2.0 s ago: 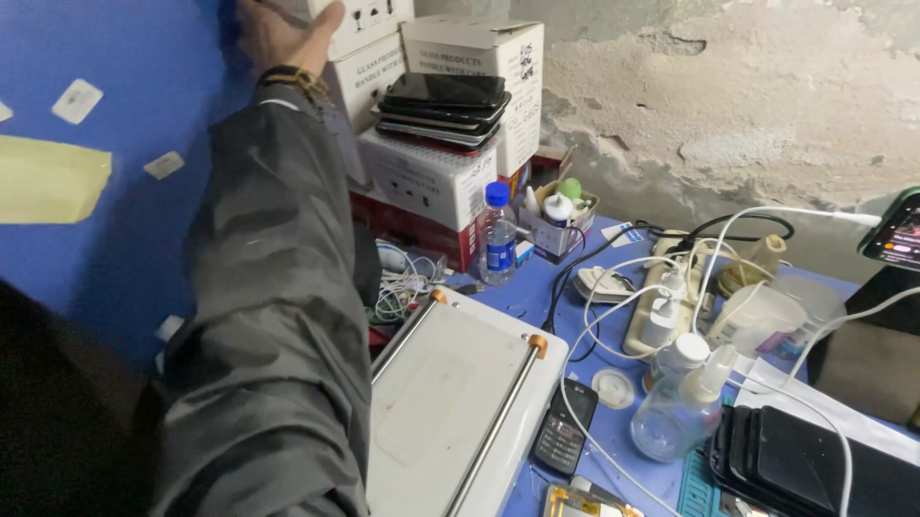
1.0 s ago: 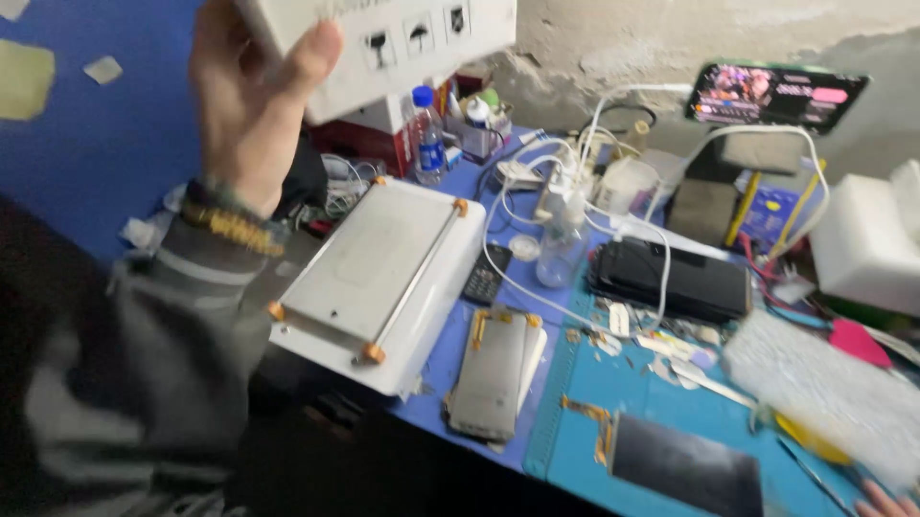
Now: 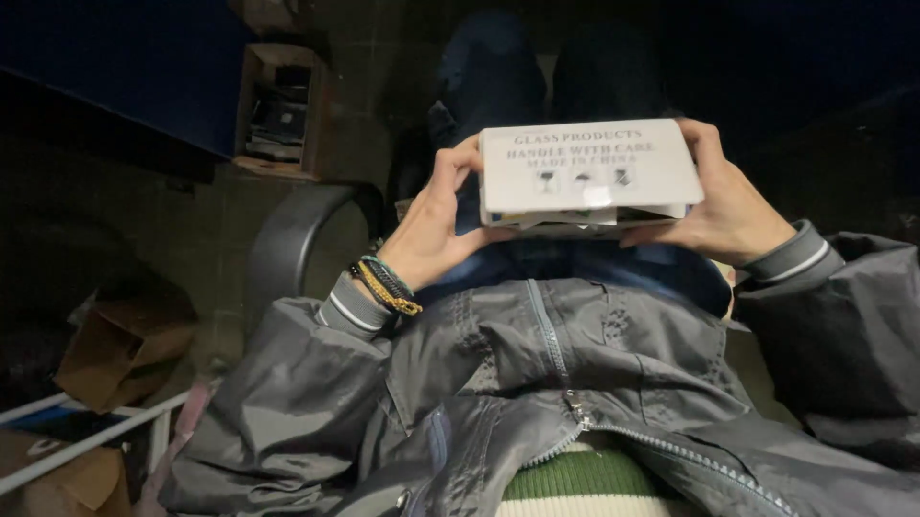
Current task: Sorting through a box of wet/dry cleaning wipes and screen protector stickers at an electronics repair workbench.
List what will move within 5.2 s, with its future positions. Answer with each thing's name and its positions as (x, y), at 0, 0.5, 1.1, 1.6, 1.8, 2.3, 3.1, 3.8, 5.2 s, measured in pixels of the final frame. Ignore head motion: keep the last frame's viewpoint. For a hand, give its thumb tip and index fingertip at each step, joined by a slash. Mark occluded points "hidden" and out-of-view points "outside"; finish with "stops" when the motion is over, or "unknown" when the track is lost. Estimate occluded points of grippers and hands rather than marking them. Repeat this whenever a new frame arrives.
white cardboard box: (589, 172) (561, 182) (571, 224) stops
pink and green wipes packet: hidden (591, 171) (597, 186) (608, 197) (637, 196) (733, 32) (727, 79) outside hidden
left hand: (508, 239)/(478, 166) (497, 280)/(470, 123) (529, 189)/(525, 132) (590, 198)/(593, 160) (611, 192)/(613, 182) (734, 50)/outside (723, 35)/(715, 35) outside outside
right hand: (640, 255)/(668, 124) (661, 259)/(663, 131) (643, 207)/(661, 150) (617, 225)/(640, 174) (649, 216)/(686, 169) (760, 41)/(761, 18) (714, 69)/(731, 68) outside outside

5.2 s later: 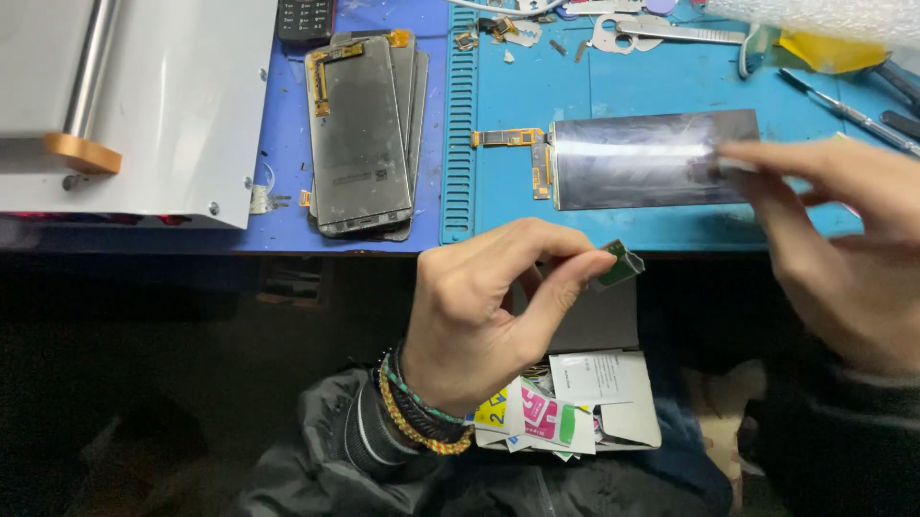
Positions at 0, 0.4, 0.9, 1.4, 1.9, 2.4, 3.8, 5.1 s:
torn green wipe sachet: (615, 266) (612, 255) (713, 281) hidden hidden hidden hidden hidden
small folded white wipe: (733, 165) (659, 77) (659, 77) hidden hidden hidden hidden hidden
bunch of yellow-blue and assorted wipe packets: (493, 409) (493, 409) (493, 409) (493, 409) (483, 411) (499, 413) (600, 435) (671, 333)
left hand: (596, 268)/(594, 266) (581, 269)/(588, 253) (645, 346)/(667, 284) (489, 331)/(489, 317) (500, 377)/(442, 375) (485, 410)/(452, 412) (506, 404)/(522, 400) (523, 474)/(521, 393)
right hand: (746, 181)/(732, 148) (714, 40)/outside (747, 294)/(734, 261) (778, 389)/(754, 361) (581, 459)/(575, 413) (569, 434)/(563, 396) (630, 436)/(638, 424) (701, 337)/(694, 331)

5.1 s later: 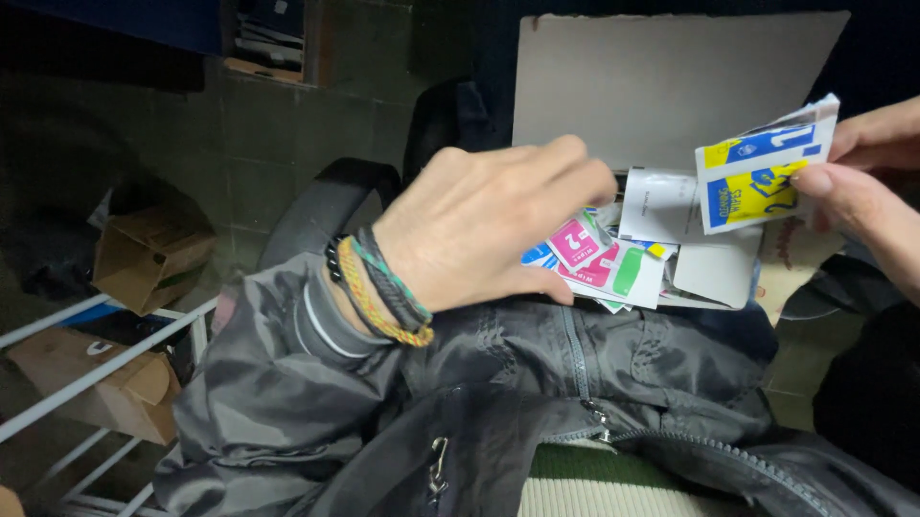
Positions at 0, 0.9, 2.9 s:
bunch of yellow-blue and assorted wipe packets: (765, 168) (778, 153) (868, 145)
white wipe packet: (664, 207) (664, 207) (696, 175)
left hand: (559, 296)/(591, 191) (569, 287)/(581, 229) (634, 189)/(644, 126)
right hand: (810, 175)/(786, 174) (820, 160)/(799, 157) (850, 155)/(799, 173)

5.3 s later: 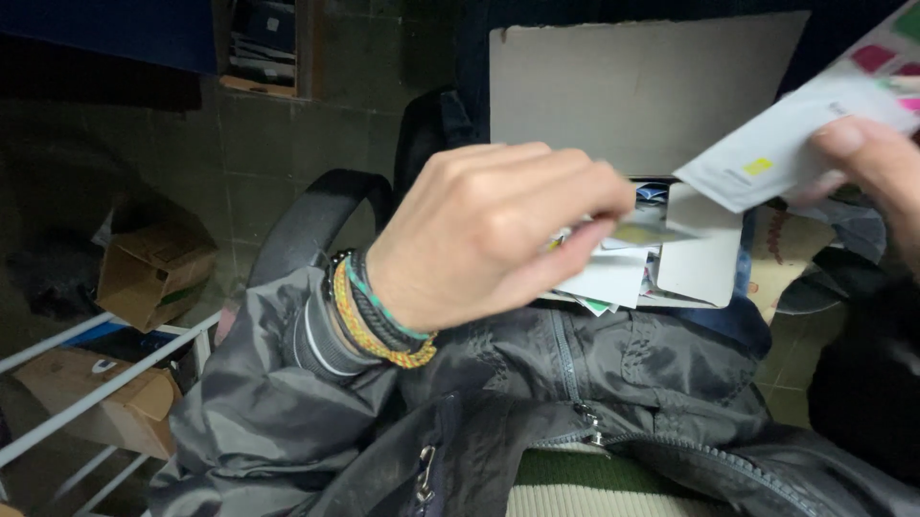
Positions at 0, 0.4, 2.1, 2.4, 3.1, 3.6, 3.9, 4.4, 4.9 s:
bunch of yellow-blue and assorted wipe packets: (812, 122) (669, 172) hidden hidden (795, 137) (785, 133) (728, 182) (640, 232) (628, 218)
white wipe packet: (783, 144) (700, 153) hidden hidden (859, 94) (844, 102) hidden hidden hidden
pink and green wipes packet: hidden hidden (605, 275) (605, 275) (609, 264) (623, 272) (615, 210) (621, 159) hidden
left hand: (600, 215)/(611, 210) (603, 169)/(618, 161) (619, 209)/(608, 223) (589, 254)/(614, 210) (570, 277)/(561, 271) (594, 275)/(579, 273) (516, 215)/(504, 202) (506, 170)/(497, 159) (597, 129)/(583, 116)
right hand: (828, 127)/(801, 134) (735, 168)/(707, 114) unknown

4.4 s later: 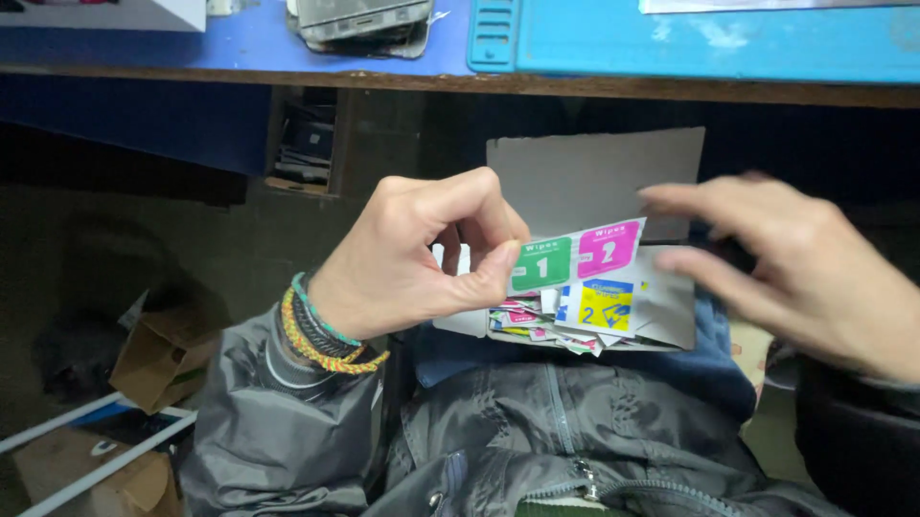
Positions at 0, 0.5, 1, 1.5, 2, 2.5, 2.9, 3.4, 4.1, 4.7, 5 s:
bunch of yellow-blue and assorted wipe packets: (607, 306) (603, 296) (590, 314) stops
pink and green wipes packet: (575, 257) (643, 226) (738, 231) (871, 177) outside outside stops
torn green wipe sachet: hidden hidden hidden hidden (656, 116) (710, 169) (733, 181) (753, 164) (714, 99) (710, 115) (735, 142)
small folded white wipe: hidden hidden hidden hidden hidden hidden hidden (791, 173) (855, 91) (834, 67) (849, 62)
left hand: (504, 260)/(497, 253) (562, 236)/(549, 230) (639, 226)/(632, 218) (745, 191)/(740, 193) (685, 59)/(664, 91) (725, 140)/(735, 126) (750, 189)/(763, 145) (716, 161)/(720, 167) (688, 111)/(665, 128) (689, 118)/(663, 137) (710, 149)/(688, 165)
right hand: (673, 267)/(656, 196) (614, 290)/(610, 251) (695, 268)/(682, 222) (748, 234)/(743, 202) (904, 159)/(903, 121) (788, 174)/(818, 119) (763, 208)/(776, 193) (828, 173)/(833, 161) (868, 92)/outside (866, 96)/(878, 58) outside

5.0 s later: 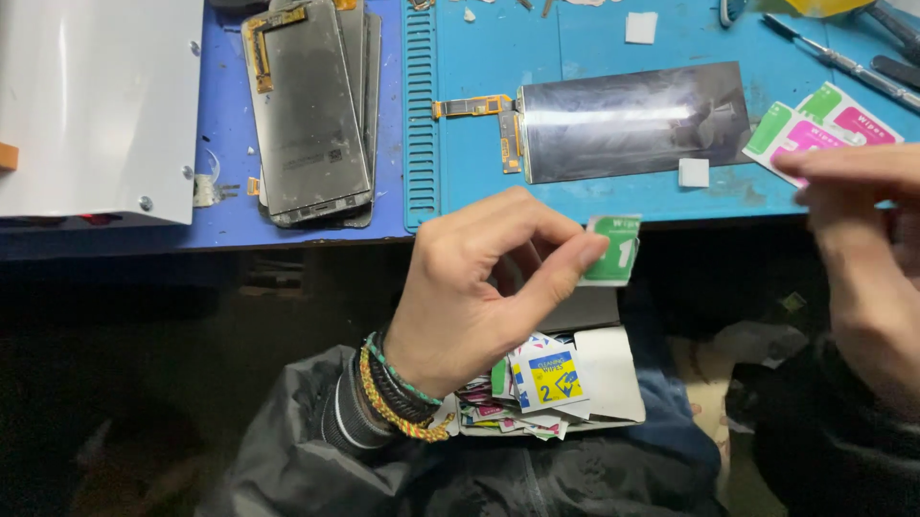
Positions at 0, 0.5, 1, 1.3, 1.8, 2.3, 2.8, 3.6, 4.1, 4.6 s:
bunch of yellow-blue and assorted wipe packets: (551, 376) (551, 376) (551, 376) (551, 376) (551, 376) (551, 376) (536, 364) (532, 353) (515, 364) (505, 365)
torn green wipe sachet: (611, 250) (652, 303) (791, 309) outside hidden hidden hidden hidden hidden hidden
left hand: (594, 256)/(583, 267) (622, 311)/(621, 301) (475, 333)/(480, 314) (438, 322)/(440, 308) (475, 303)/(478, 283) (505, 326)/(510, 314) (438, 294)/(432, 296) (482, 330)/(478, 328) (475, 378)/(458, 361) (468, 330)/(460, 339)
right hand: (810, 209)/(771, 191) (682, 319)/(667, 282) (841, 323)/(872, 303) outside (856, 381)/(863, 380) (732, 341)/(717, 301) (545, 388)/(519, 328) (568, 368)/(525, 344) (545, 381)/(524, 360) (524, 392)/(504, 350)

